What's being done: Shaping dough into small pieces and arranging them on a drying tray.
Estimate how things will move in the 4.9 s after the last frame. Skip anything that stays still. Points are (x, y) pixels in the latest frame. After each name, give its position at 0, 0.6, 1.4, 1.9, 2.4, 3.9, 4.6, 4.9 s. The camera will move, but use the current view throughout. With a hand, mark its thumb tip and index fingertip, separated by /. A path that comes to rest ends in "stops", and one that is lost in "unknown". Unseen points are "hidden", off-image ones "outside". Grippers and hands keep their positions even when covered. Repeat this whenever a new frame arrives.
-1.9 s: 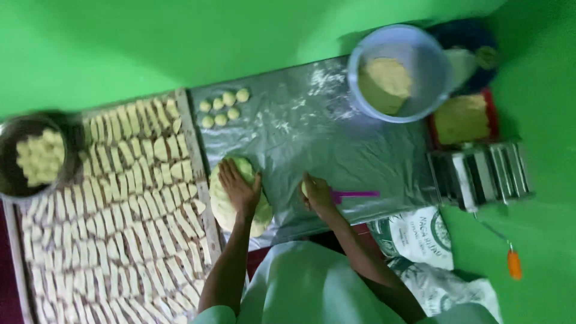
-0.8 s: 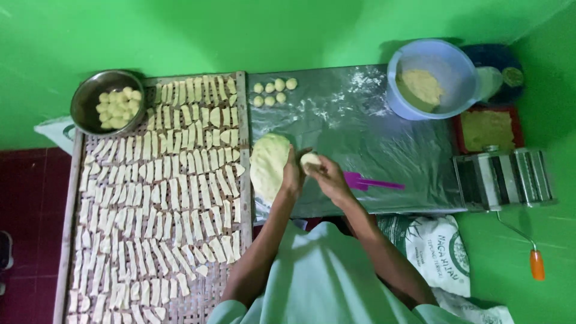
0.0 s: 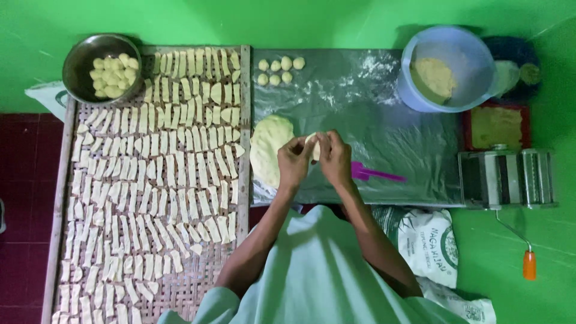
small piece of dough: (314, 146) (316, 148) (349, 141) (343, 141) (342, 142) (334, 144) (357, 145) (378, 150)
left hand: (315, 139)/(314, 145) (316, 135)/(313, 143) (341, 136)/(347, 146) (348, 134)/(338, 138) (344, 134)/(335, 138) (325, 144)/(324, 140) (364, 150)/(348, 137) (382, 149)/(372, 141)
right hand: (322, 135)/(322, 140) (323, 132)/(323, 150) (360, 127)/(355, 140) (346, 147)/(347, 153) (349, 137)/(350, 151) (349, 130)/(338, 138) (361, 141)/(360, 149) (383, 148)/(383, 148)

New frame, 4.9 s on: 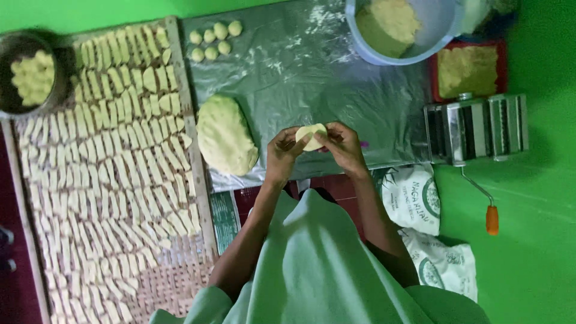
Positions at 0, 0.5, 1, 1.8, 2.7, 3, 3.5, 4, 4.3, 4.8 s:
small piece of dough: (311, 137) (334, 143) (383, 156) (472, 129) (474, 113) (473, 115) (483, 110) (446, 111) stops
pasta machine crank with orange handle: (492, 220) (492, 220) (492, 220) (492, 220) (511, 196) (485, 201) (457, 185) (408, 195) (410, 194) (475, 194)
left hand: (311, 138)/(303, 129) (325, 135)/(326, 135) (372, 158)/(375, 146) (443, 129)/(450, 118) (466, 111)/(478, 109) (470, 115)/(478, 110) (474, 109)/(483, 105) (413, 107)/(414, 107) (413, 101)/(422, 102) (418, 109)/(420, 105)
right hand: (316, 134)/(321, 131) (347, 141)/(349, 144) (379, 158)/(385, 157) (470, 129)/(472, 122) (495, 187)/(516, 181) (474, 190)/(499, 183) (438, 176)/(467, 171) (403, 184)/(401, 191) (400, 182)/(400, 187) (468, 181)/(464, 185)

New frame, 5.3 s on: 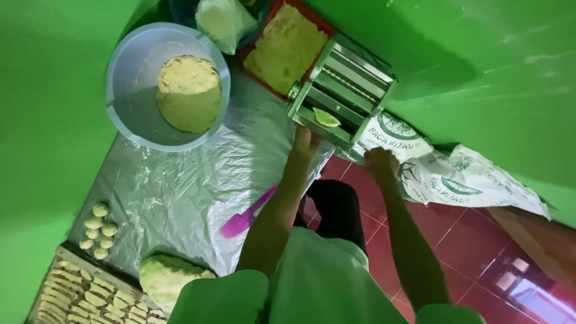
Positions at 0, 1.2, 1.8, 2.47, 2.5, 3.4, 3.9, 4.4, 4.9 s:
small piece of dough: (326, 118) (326, 118) (321, 140) (316, 142) (315, 142) (324, 146) (318, 148) (317, 151) (307, 176)
pasta machine crank with orange handle: (380, 162) (409, 135) (378, 188) (427, 159) (430, 155) (390, 176) (424, 185) (442, 130) (428, 131)
left hand: (308, 120)/(311, 120) (311, 129)/(308, 126) (310, 132)/(313, 132) (307, 139)/(308, 135) (308, 139)/(308, 135) (311, 147)/(313, 143) (303, 148)/(307, 146) (299, 159)/(298, 157) (291, 181)/(290, 179)
right hand: (366, 155)/(371, 161) (397, 127)/(401, 129) (365, 182)/(373, 188) (410, 153)/(417, 158) (414, 148)/(419, 152) (377, 171)/(384, 175) (401, 176)/(414, 180) (421, 125)/(448, 110) (331, 180)/(332, 177)

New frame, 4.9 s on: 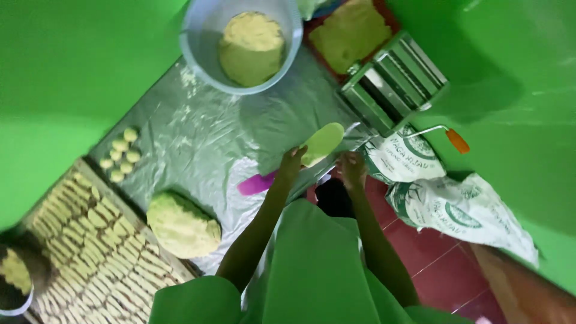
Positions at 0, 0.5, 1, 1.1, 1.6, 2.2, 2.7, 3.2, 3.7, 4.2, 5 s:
small piece of dough: (321, 144) (290, 171) (234, 182) (228, 177) (202, 172) stops
purple plastic spatula: (263, 183) (263, 183) (263, 183) (263, 183) (254, 184) (267, 177) (232, 155) (227, 148) (225, 145) (234, 149) (243, 148)
left hand: (303, 146)/(301, 147) (281, 168)/(282, 168) (217, 189)/(218, 189) (212, 185)/(213, 183) (179, 198)/(180, 196) (208, 188)/(201, 179) (218, 181)/(201, 171) (225, 178)/(208, 166) (214, 169)/(199, 158) stops
right hand: (342, 154)/(344, 153) (310, 149)/(297, 158) (238, 160)/(239, 165) (232, 156)/(235, 159) (236, 154)/(240, 156) (263, 195)/(259, 183) (225, 173)/(227, 168) (225, 164)/(228, 162) (221, 163)/(225, 157) (234, 170)/(228, 162) (244, 169)/(244, 161)

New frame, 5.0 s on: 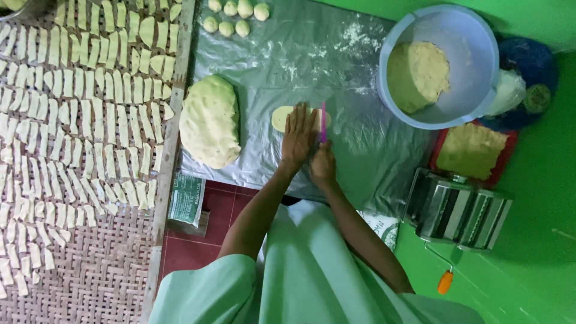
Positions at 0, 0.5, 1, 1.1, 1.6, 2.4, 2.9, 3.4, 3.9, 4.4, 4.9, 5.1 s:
left hand: (316, 133)/(316, 108) (308, 148)/(303, 126) (306, 162)/(297, 140) (308, 161)/(297, 142) (309, 161)/(297, 141) (308, 160)/(296, 140) (305, 161)/(297, 139) (311, 140)/(315, 118) (303, 138)/(295, 119) (304, 140)/(287, 118) (304, 145)/(285, 117) (304, 144)/(284, 116)

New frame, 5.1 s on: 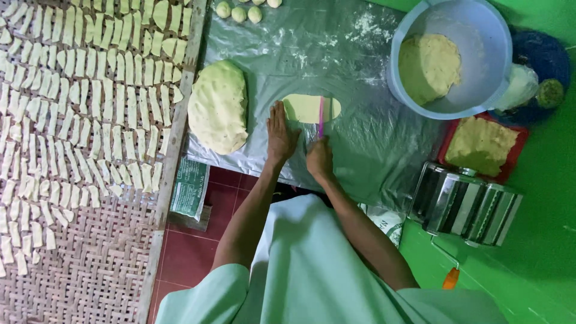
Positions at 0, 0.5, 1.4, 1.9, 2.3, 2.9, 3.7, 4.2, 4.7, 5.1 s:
purple plastic spatula: (320, 122) (321, 108) (320, 140) (317, 114) (314, 114) (314, 116) (315, 124) (313, 132) (314, 112) (315, 106)
left hand: (301, 133)/(281, 103) (300, 133)/(279, 103) (300, 135)/(280, 104) (305, 119)/(306, 101) (309, 121)/(311, 100) (308, 122)/(313, 103) (301, 130)/(285, 102) stops
right hand: (315, 146)/(318, 144) (316, 128)/(319, 127) (314, 160)/(317, 158) (312, 134)/(315, 133) (311, 132)/(313, 133) (307, 142)/(312, 134) (307, 150)/(313, 143) (310, 158)/(313, 148) (309, 131)/(313, 129) (312, 125)/(315, 124)

